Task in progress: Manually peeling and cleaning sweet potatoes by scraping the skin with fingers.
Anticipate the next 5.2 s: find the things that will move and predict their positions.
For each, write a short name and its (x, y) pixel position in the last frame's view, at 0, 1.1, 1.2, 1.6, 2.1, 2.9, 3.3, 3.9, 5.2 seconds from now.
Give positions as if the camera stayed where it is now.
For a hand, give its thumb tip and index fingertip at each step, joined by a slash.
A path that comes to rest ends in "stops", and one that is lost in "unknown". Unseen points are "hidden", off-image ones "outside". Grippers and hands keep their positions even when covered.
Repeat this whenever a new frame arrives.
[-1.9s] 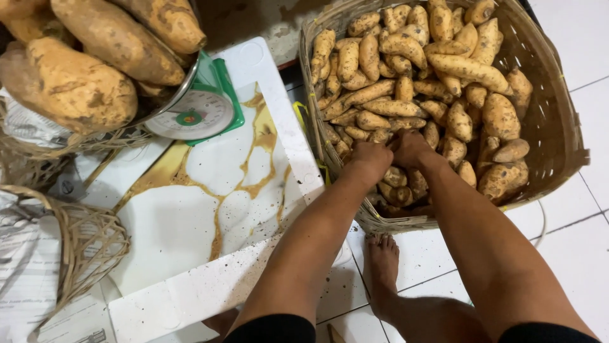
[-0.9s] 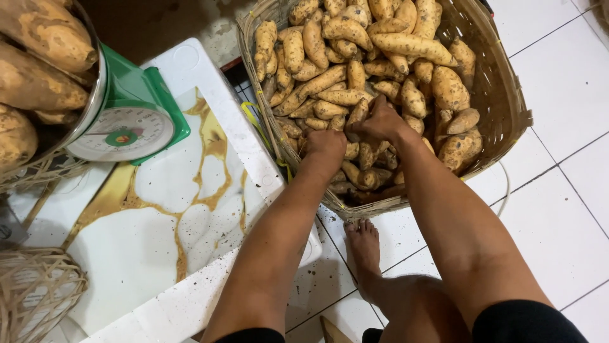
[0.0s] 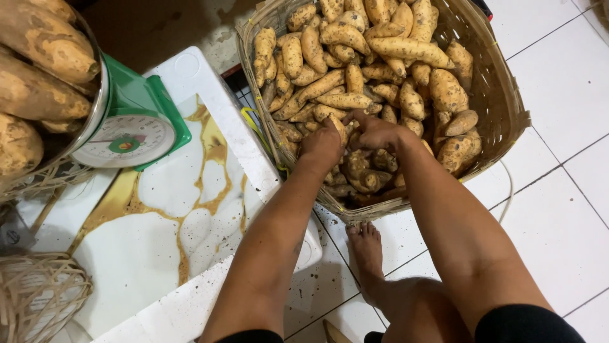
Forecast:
small tapered sweet potato: (336, 130) (337, 97) (342, 100) (341, 117) (288, 168) (224, 222) (218, 265) (235, 279) (244, 276)
left hand: (341, 145)/(324, 121) (346, 111)/(327, 95) (345, 117)/(330, 92) (339, 135)/(315, 108) (271, 180)/(265, 148) (185, 230)/(198, 175) (207, 262)/(177, 209) (211, 278)/(224, 237) (210, 279)/(218, 244)
right hand: (354, 148)/(349, 126) (343, 103)/(348, 92) (342, 105)/(349, 91) (338, 125)/(346, 96) (291, 188)/(291, 157) (213, 242)/(205, 182) (199, 269)/(192, 234) (243, 234)/(227, 255) (249, 227)/(228, 251)

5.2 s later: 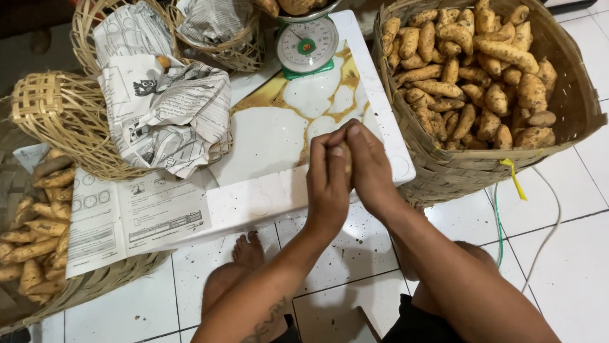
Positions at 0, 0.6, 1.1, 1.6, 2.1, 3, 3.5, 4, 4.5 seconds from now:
small tapered sweet potato: (344, 162) (346, 154) (346, 152) (336, 150) (334, 130) (325, 144) (331, 134) (333, 135) (337, 137)
left hand: (330, 147)/(335, 134) (341, 151)/(347, 134) (299, 137)/(320, 136) (306, 131)/(323, 139) (338, 134)/(318, 111) (301, 118)/(330, 114) (316, 125)/(329, 127) (328, 132)/(337, 132) (333, 127)/(334, 124)
right hand: (360, 126)/(333, 148) (316, 157)/(305, 126) (359, 121)/(329, 124) (329, 136)/(312, 115) (348, 116)/(338, 94) (340, 129)/(312, 110) (334, 130)/(329, 92) (331, 130)/(321, 109) (355, 122)/(332, 131)

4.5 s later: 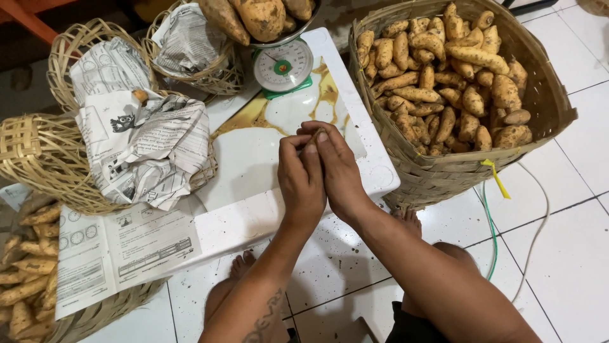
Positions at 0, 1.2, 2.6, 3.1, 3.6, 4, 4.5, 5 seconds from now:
small tapered sweet potato: (317, 152) (319, 149) (290, 147) (312, 154) (316, 160) (315, 154) (313, 139) (307, 151)
left hand: (311, 144)/(313, 140) (308, 148)/(315, 139) (276, 129)/(290, 137) (292, 136)/(297, 147) (310, 140)/(315, 147) (309, 143)/(311, 144) (307, 153)/(297, 130) (291, 145)/(292, 122)
right hand: (333, 137)/(312, 147) (323, 133)/(305, 115) (282, 187)/(286, 141) (316, 153)/(305, 127) (306, 160)/(307, 123) (312, 147)/(306, 114) (324, 137)/(317, 109) (311, 159)/(302, 129)

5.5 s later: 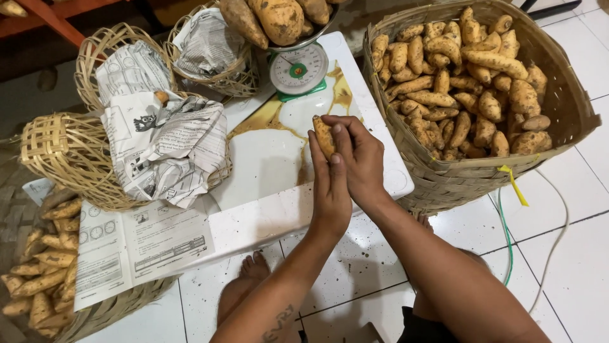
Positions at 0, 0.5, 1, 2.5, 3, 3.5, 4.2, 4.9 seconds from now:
small tapered sweet potato: (324, 141) (301, 142) (303, 140) (300, 145) (331, 157) (309, 156) (310, 150) (314, 153)
left hand: (341, 156)/(313, 130) (290, 138)/(301, 131) (294, 136)/(303, 130) (302, 128)/(297, 135) (314, 137)/(321, 148) (297, 137)/(311, 145) (307, 134)/(303, 141) (295, 144)/(306, 131)
right hand: (316, 160)/(304, 131) (312, 172)/(299, 138) (305, 178)/(300, 139) (304, 170)/(316, 131) (342, 131)/(312, 121) (308, 170)/(300, 131) (314, 160)/(310, 127) (314, 162)/(315, 124)

